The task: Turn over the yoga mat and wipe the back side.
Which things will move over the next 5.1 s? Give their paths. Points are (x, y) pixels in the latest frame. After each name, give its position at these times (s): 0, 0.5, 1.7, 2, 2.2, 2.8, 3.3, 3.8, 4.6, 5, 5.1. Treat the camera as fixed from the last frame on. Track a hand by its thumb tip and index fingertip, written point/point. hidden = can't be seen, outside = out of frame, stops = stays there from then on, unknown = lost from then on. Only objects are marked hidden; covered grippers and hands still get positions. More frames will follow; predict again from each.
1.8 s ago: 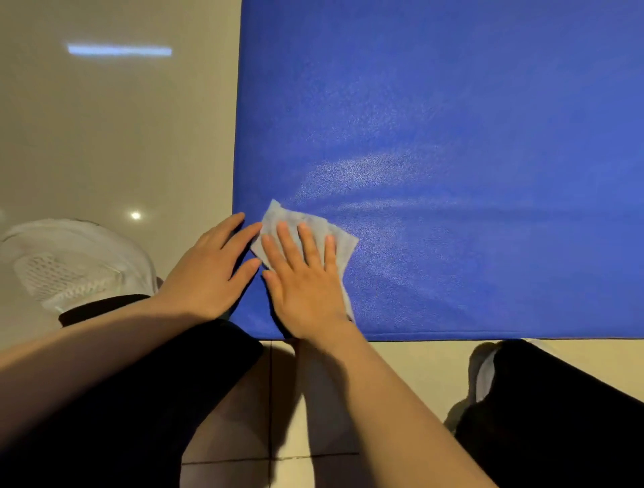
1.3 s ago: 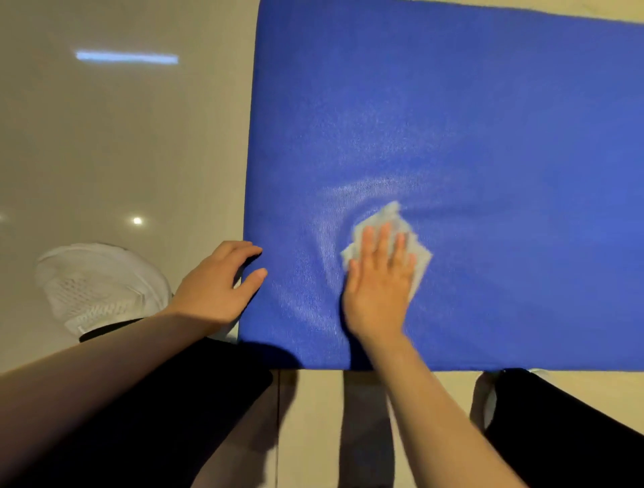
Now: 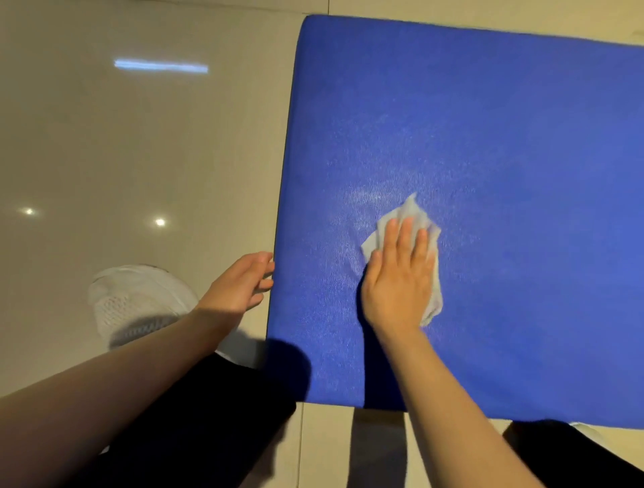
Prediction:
white wet wipe: (404, 260) (430, 210) (377, 251) (373, 241) (394, 263) (351, 268) (355, 272) (364, 280) (491, 272) (416, 259) (507, 255)
left hand: (263, 253)/(277, 256) (295, 231)/(287, 223) (331, 256)/(338, 230) (359, 225)/(360, 209) (378, 235)/(386, 221) (304, 234)/(310, 214) (336, 299)/(352, 278) (338, 295)/(352, 277) (298, 248)/(294, 212) (295, 240)/(287, 207) (293, 233)/(289, 205)
right hand: (379, 251)/(395, 224) (419, 221)/(432, 196) (414, 255)/(417, 250) (402, 252)/(403, 252) (426, 267)/(448, 270) (392, 261)/(398, 240) (399, 278)/(419, 270) (444, 276)/(450, 266) (479, 252)/(504, 236) (398, 248)/(413, 223) (496, 236)/(521, 223)

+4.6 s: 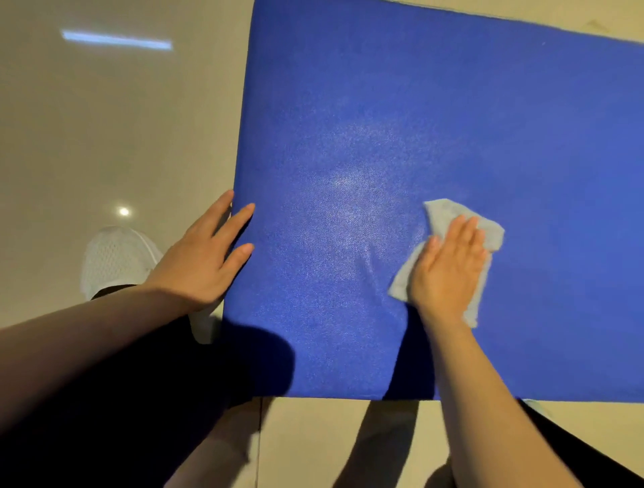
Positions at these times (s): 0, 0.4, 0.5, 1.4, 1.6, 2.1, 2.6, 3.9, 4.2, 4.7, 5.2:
white wet wipe: (450, 260) (377, 248) (465, 242) (362, 218) (261, 230) (327, 171) (452, 173) (456, 126) (404, 119) (412, 99) (347, 76)
left hand: (251, 238)/(248, 200) (248, 230)/(241, 195) (245, 222)/(242, 192) (210, 189)/(224, 194) (208, 190)/(213, 188) (243, 217)/(233, 179) (294, 225)/(285, 151) (286, 227)/(289, 136) (292, 221)/(290, 140) (244, 212)/(253, 169) (255, 155)/(251, 128)
right hand: (438, 239)/(463, 224) (359, 237)/(375, 211) (454, 224)/(479, 210) (338, 200)/(358, 173) (222, 235)/(223, 210) (300, 158)/(315, 128) (440, 152)/(460, 135) (432, 107)/(460, 90) (381, 97)/(406, 84) (391, 78)/(420, 67) (327, 67)/(335, 52)

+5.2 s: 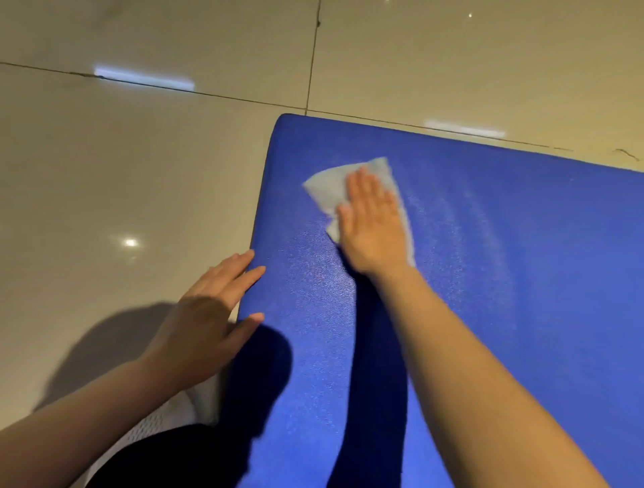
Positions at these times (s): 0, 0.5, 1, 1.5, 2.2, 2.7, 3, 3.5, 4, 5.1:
white wet wipe: (364, 211) (362, 196) (504, 182) (274, 181) (292, 234) (409, 407) outside outside outside outside
left hand: (260, 312)/(258, 270) (286, 297)/(274, 252) (286, 312)/(277, 254) (265, 304)/(275, 255) (265, 347)/(265, 320) (331, 424)/(334, 404) (436, 470)/(447, 474) outside outside outside
right hand: (344, 208)/(353, 182) (337, 187)/(352, 155) (497, 170)/(523, 157) (251, 168)/(253, 139) (267, 248)/(268, 210) (400, 445)/(376, 391) outside outside outside outside

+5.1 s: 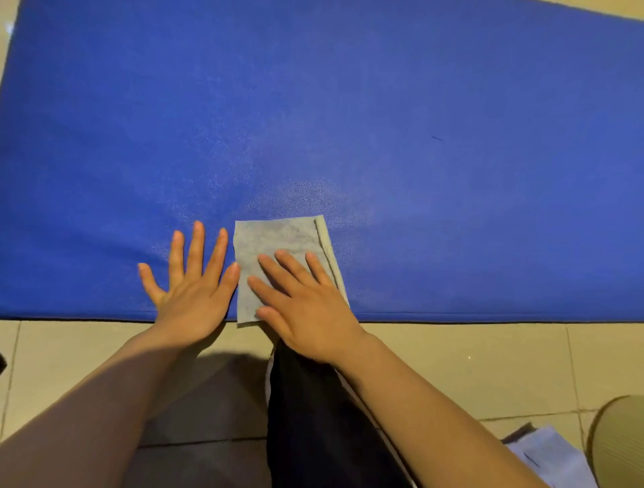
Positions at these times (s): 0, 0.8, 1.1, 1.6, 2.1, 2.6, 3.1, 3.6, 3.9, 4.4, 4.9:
white wet wipe: (289, 270) (423, 261) (307, 274) (420, 261) (354, 246) (320, 264) (390, 259) (359, 296) (479, 302) (494, 282) (323, 210)
left hand: (232, 264)/(216, 227) (260, 271)/(220, 226) (260, 275)/(223, 229) (261, 273)/(221, 226) (256, 271)/(221, 227) (252, 267)/(221, 226) (247, 267)/(220, 227) (245, 266)/(220, 228) (247, 269)/(219, 229) (250, 270)/(220, 228) (257, 270)/(230, 239)
right hand: (262, 305)/(258, 278) (390, 263)/(415, 228) (289, 298)/(285, 258) (397, 277)/(413, 248) (337, 257)/(343, 231) (289, 291)/(291, 257) (374, 279)/(382, 257) (347, 325)/(343, 295) (458, 308)/(470, 289) (465, 281)/(482, 256) (291, 229)/(297, 197)

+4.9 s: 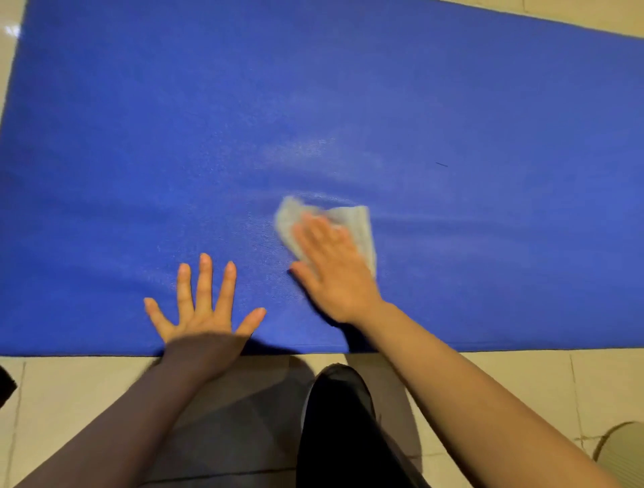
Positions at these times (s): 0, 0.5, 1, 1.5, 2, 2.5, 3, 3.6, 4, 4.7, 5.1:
white wet wipe: (328, 241) (449, 255) (469, 302) (493, 309) (378, 223) (404, 214) (323, 234) (484, 240) (473, 213) (410, 176) (391, 177)
left hand: (263, 304)/(234, 268) (272, 329)/(231, 272) (320, 348)/(297, 288) (313, 323)/(291, 285) (259, 270)/(236, 249) (257, 275)/(228, 251) (258, 272)/(230, 248) (256, 274)/(231, 252) (257, 232)/(235, 209) (259, 234)/(230, 214) (259, 231)/(233, 206)
right hand: (297, 263)/(302, 226) (412, 258)/(433, 228) (444, 325)/(436, 272) (470, 311)/(469, 277) (334, 232)/(337, 203) (377, 220)/(378, 194) (291, 253)/(284, 223) (454, 250)/(461, 220) (443, 209)/(455, 187) (392, 189)/(397, 158) (366, 200)/(367, 177)

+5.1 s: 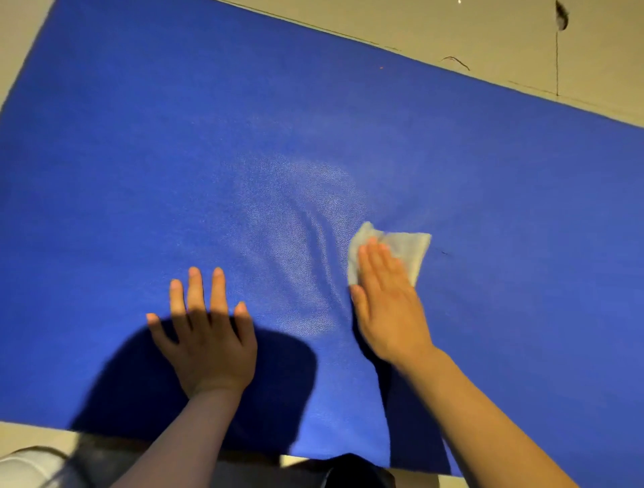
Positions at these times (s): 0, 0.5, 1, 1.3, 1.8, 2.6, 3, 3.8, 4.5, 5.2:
white wet wipe: (386, 262) (375, 269) (377, 308) (370, 257) (377, 230) (391, 331) (389, 333) (389, 329) (448, 310) (445, 255)
right hand: (354, 284)/(362, 254) (322, 293)/(351, 259) (354, 322)/(348, 295) (343, 246)/(355, 213) (355, 282)/(360, 269) (381, 309)/(356, 284) (380, 313)/(378, 306) (390, 309)/(385, 298) (416, 289)/(442, 258) (415, 236)/(440, 210)

